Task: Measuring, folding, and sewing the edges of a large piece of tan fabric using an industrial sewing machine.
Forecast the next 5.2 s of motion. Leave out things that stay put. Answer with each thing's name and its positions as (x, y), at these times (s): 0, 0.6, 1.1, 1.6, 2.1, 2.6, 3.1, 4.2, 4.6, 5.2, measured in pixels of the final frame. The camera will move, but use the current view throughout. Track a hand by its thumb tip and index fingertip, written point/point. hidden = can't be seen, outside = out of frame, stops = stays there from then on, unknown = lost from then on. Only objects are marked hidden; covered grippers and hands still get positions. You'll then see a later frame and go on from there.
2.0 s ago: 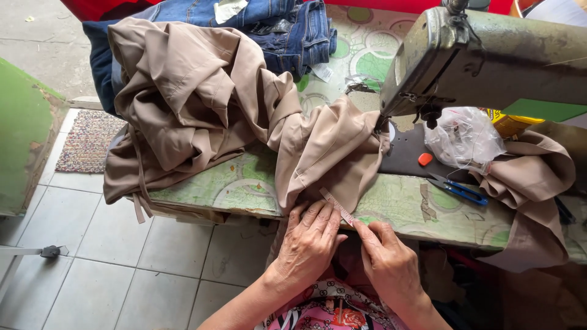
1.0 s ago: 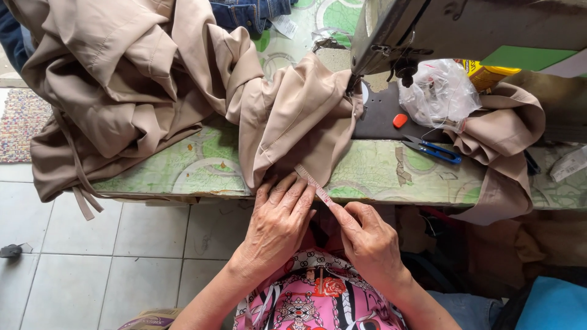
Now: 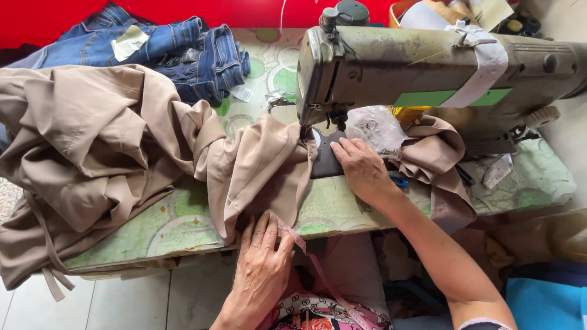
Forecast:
pink measuring tape: (303, 246) (285, 265) (281, 263) (283, 263) (282, 263) (289, 262) (289, 255) (286, 251) (281, 272) (281, 272)
orange tailor's chalk: (345, 157) (346, 154) (268, 205) hidden hidden hidden (311, 140) (333, 139) stops
left hand: (290, 246)/(286, 228) (291, 238)/(281, 233) (290, 240)/(281, 238) (287, 245)/(285, 241) (282, 251)/(286, 244) (280, 255)/(288, 242) (278, 250)/(283, 234) (268, 247)/(272, 240) (263, 235)/(263, 240) (253, 233)/(256, 230)
right hand: (350, 158)/(335, 143) (351, 160)/(353, 159) (278, 202)/(265, 201) (270, 202)/(262, 207) (285, 202)/(262, 205) (267, 210)/(270, 214) (317, 144)/(311, 142) (300, 266)/(302, 266) (296, 213)/(297, 203) (284, 202)/(285, 198)

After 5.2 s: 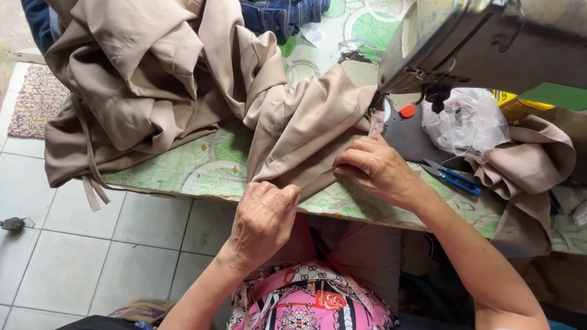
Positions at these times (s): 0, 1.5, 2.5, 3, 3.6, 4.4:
large tan fabric garment: (202, 92) (203, 85) (206, 79) (207, 79) (199, 84) (214, 90)
left hand: (296, 195)/(300, 193) (294, 196)/(294, 195) (286, 187)/(288, 182) (285, 183)/(292, 179) (293, 193)/(286, 200) (379, 250)/(378, 250)
right hand: (334, 169)/(335, 165) (327, 186)/(322, 176) (328, 168)/(326, 169) (323, 160)/(322, 160) (332, 186)/(317, 172) (400, 208)/(368, 192)

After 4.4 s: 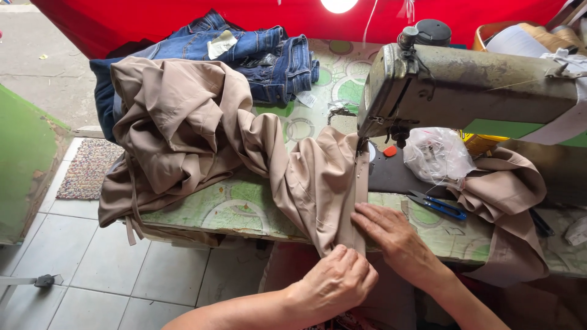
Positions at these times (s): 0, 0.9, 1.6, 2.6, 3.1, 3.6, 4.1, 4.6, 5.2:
large tan fabric garment: (225, 142) (228, 139) (233, 136) (238, 132) (240, 131) (247, 129) (263, 130) (270, 131) (247, 130)
small sewing pin: (359, 175) (359, 175) (359, 175) (359, 175) (359, 175) (408, 160) (479, 139) outside hidden
left hand: (364, 265)/(364, 266) (349, 227)/(344, 209) (355, 227)/(356, 205) (359, 222)/(359, 176) (360, 214)/(360, 170) (361, 210)/(360, 167) (362, 210)/(364, 177) (364, 208)/(363, 178) (363, 205)/(363, 184)
right hand: (384, 231)/(353, 217) (364, 250)/(354, 241) (379, 192)/(367, 178) (369, 164)/(362, 153) (371, 163)/(362, 150) (360, 157)/(358, 152) (364, 159)/(359, 161) outside (559, 125)/(572, 101)

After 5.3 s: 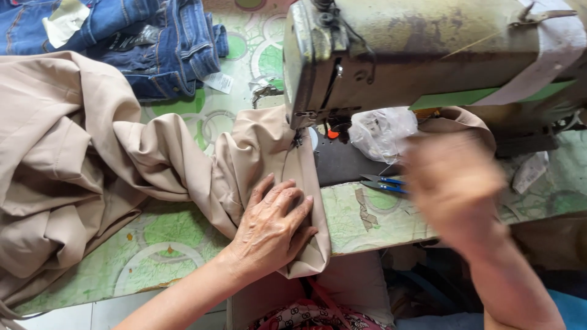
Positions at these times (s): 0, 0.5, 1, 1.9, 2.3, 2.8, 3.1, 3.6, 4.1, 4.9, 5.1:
large tan fabric garment: (128, 170) (123, 159) (128, 153) (126, 147) (120, 149) (107, 153) (106, 159) (98, 192) (104, 193) (101, 189) (99, 186)
left hand: (314, 224)/(310, 200) (310, 219)/(306, 201) (307, 207)/(303, 187) (302, 178)/(298, 159) (300, 170)/(288, 164) (264, 183)/(271, 185) (238, 197)/(259, 203) (310, 328)/outside (324, 328)/(324, 316) (311, 245)/(306, 218) (312, 247)/(306, 222)
right hand: (410, 152)/(412, 157) (316, 203)/(303, 188) (308, 192)/(299, 175) (301, 163)/(295, 149) (305, 168)/(296, 164) (314, 169)/(295, 169) (319, 174)/(296, 169) (330, 171)/(296, 168) (332, 195)/(297, 187) (327, 275)/(308, 264) (325, 277)/(308, 263)

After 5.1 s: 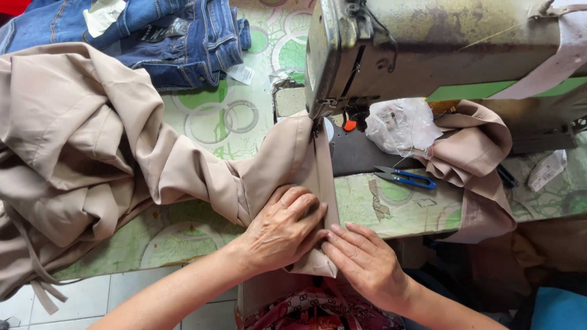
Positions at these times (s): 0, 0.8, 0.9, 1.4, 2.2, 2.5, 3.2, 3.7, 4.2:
large tan fabric garment: (138, 160) (145, 147) (147, 146) (149, 138) (143, 139) (137, 143) (136, 150) (138, 156) (125, 159)
left hand: (329, 228)/(324, 205) (321, 197)/(321, 180) (320, 193)/(321, 177) (318, 173)/(320, 158) (306, 177)/(290, 161) (288, 189)/(284, 179) (316, 188)/(306, 187) (314, 239)/(324, 230) (325, 247)/(330, 242)
right hand: (341, 257)/(324, 243) (333, 226)/(320, 217) (335, 219)/(320, 211) (332, 198)/(318, 191) (326, 173)/(313, 162) (332, 171)/(311, 161) (334, 175)/(310, 163) (337, 172)/(310, 164) (353, 195)/(313, 179)

